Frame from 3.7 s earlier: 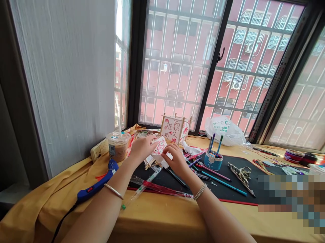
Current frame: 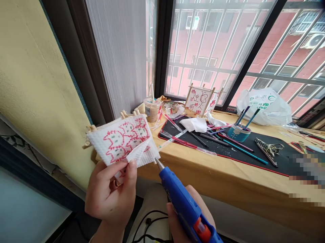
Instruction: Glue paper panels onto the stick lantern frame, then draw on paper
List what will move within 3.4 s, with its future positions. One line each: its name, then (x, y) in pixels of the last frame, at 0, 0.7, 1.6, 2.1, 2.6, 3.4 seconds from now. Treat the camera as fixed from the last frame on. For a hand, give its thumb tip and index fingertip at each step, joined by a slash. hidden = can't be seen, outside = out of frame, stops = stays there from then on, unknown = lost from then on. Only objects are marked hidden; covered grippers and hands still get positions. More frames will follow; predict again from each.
stick lantern frame with red cat-drawing paper panel: (122, 142) (126, 144) (130, 144) (137, 148) (141, 154) (151, 163)
blue hot glue gun: (185, 205) (191, 206) (206, 203) (204, 173) (200, 171) (209, 195)
left hand: (130, 163)/(126, 162) (136, 165)/(131, 167) (135, 160)/(130, 160) (147, 165)/(141, 165) (151, 174)/(144, 177) (141, 174)/(125, 169)
right hand: (170, 198)/(173, 213) (177, 199)/(179, 211) (182, 194)/(187, 201) (174, 172)/(181, 167) (173, 168)/(174, 167) (178, 177)/(182, 180)

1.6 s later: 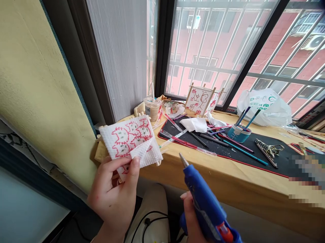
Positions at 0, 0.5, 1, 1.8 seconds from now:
stick lantern frame with red cat-drawing paper panel: (130, 144) (137, 148) (141, 154) (151, 163)
blue hot glue gun: (207, 205) (204, 174) (198, 171) (207, 195)
left hand: (135, 160)/(130, 160) (147, 165)/(141, 165) (151, 175)/(144, 177) (140, 174)/(124, 170)
right hand: (183, 195)/(187, 202) (174, 173)/(182, 168) (173, 169)/(174, 167) (179, 177)/(182, 181)

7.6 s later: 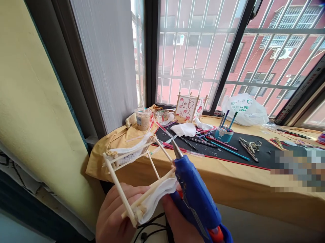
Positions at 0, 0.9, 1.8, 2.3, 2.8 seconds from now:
stick lantern frame with red cat-drawing paper panel: (140, 174) (137, 173) (137, 170) (132, 169) (131, 170)
blue hot glue gun: hidden (202, 208) (189, 210) (186, 212) (183, 214)
left hand: (142, 200)/(145, 201) (138, 198)/(145, 197) (132, 195)/(141, 193) (130, 193)/(138, 188) (128, 194)/(138, 187)

